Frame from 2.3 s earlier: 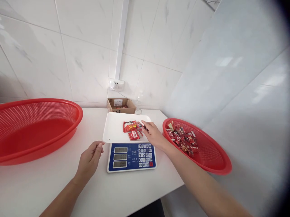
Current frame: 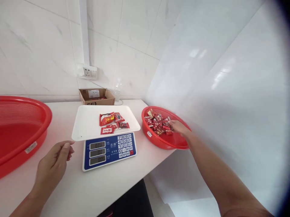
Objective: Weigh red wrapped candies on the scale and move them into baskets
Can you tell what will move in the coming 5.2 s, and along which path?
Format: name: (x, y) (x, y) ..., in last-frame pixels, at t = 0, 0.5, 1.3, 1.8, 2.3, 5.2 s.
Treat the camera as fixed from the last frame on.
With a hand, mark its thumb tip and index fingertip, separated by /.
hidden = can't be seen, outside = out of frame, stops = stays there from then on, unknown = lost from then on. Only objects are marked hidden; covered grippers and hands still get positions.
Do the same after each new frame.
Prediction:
bunch of red wrapped candies: (109, 122) (109, 122) (113, 118) (79, 106) outside outside
left hand: (70, 144)/(74, 145) (71, 148)/(74, 143) (124, 123)/(121, 118) (85, 109)/(82, 103) (84, 115)/(83, 110) unknown
right hand: (169, 121)/(167, 126) (156, 136)/(154, 129) (143, 153)/(142, 148) (144, 153)/(142, 149) (144, 152)/(141, 148) (157, 136)/(155, 127)

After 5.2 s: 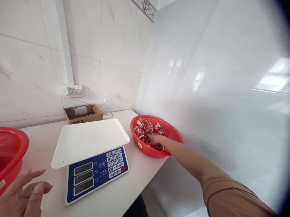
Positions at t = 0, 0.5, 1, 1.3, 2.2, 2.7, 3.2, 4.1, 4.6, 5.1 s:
handful of red and white candies: hidden hidden (143, 120) (107, 135) (102, 139) (102, 139) (95, 145) (102, 138) stops
right hand: (148, 146)/(145, 136) (153, 135)/(151, 131) (140, 122)/(141, 121) (100, 138)/(104, 135) (102, 138)/(100, 134) (93, 129)/(97, 124) (92, 146)/(91, 137) (140, 133)/(141, 133) unknown

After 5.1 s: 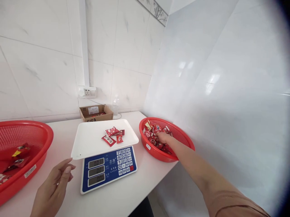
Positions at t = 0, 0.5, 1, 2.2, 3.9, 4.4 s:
few red wrapped candies: hidden (135, 133) (131, 137) (128, 137) (128, 137) (123, 137)
right hand: (157, 140)/(156, 138) (132, 127)/(130, 126) (125, 129)/(123, 125) (126, 130)/(124, 126) unknown

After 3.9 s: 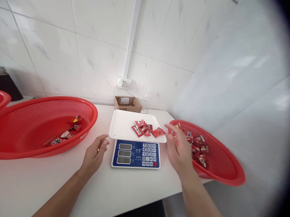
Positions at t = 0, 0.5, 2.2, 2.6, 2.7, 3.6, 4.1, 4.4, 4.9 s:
handful of red and white candies: (142, 128) (142, 128) (142, 128) (142, 128) (142, 128) (144, 127) (135, 116) (94, 107) (73, 135)
few red wrapped candies: (158, 132) (151, 131) stops
left hand: (106, 141)/(108, 137) (106, 141)/(107, 137) (95, 145)/(95, 137) unknown

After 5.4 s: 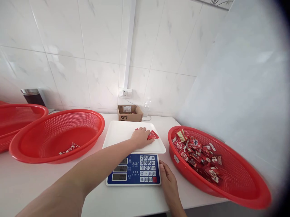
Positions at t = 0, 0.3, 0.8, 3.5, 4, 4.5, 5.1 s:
few red wrapped candies: (153, 136) (142, 122) hidden hidden (81, 145) stops
handful of dark red candies: hidden hidden hidden (194, 141) (138, 130) (140, 135) (140, 139)
left hand: (155, 140)/(149, 135) (142, 125)/(138, 122) (94, 126)/(90, 124) unknown
right hand: (160, 164)/(156, 160) (160, 164)/(156, 160) (160, 164)/(156, 160) (187, 142)/(191, 142) (142, 134)/(141, 131) (145, 140)/(144, 139) (142, 138)/(142, 135)

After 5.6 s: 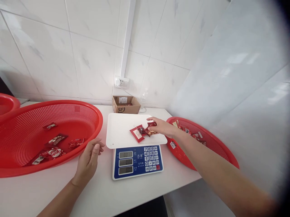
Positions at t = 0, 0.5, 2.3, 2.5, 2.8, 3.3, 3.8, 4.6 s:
red wrapped candy: hidden hidden hidden hidden (185, 125) (156, 138) (148, 139) (148, 139)
right hand: (148, 128)/(146, 121) (148, 127)/(149, 121) (176, 135)/(174, 140) unknown

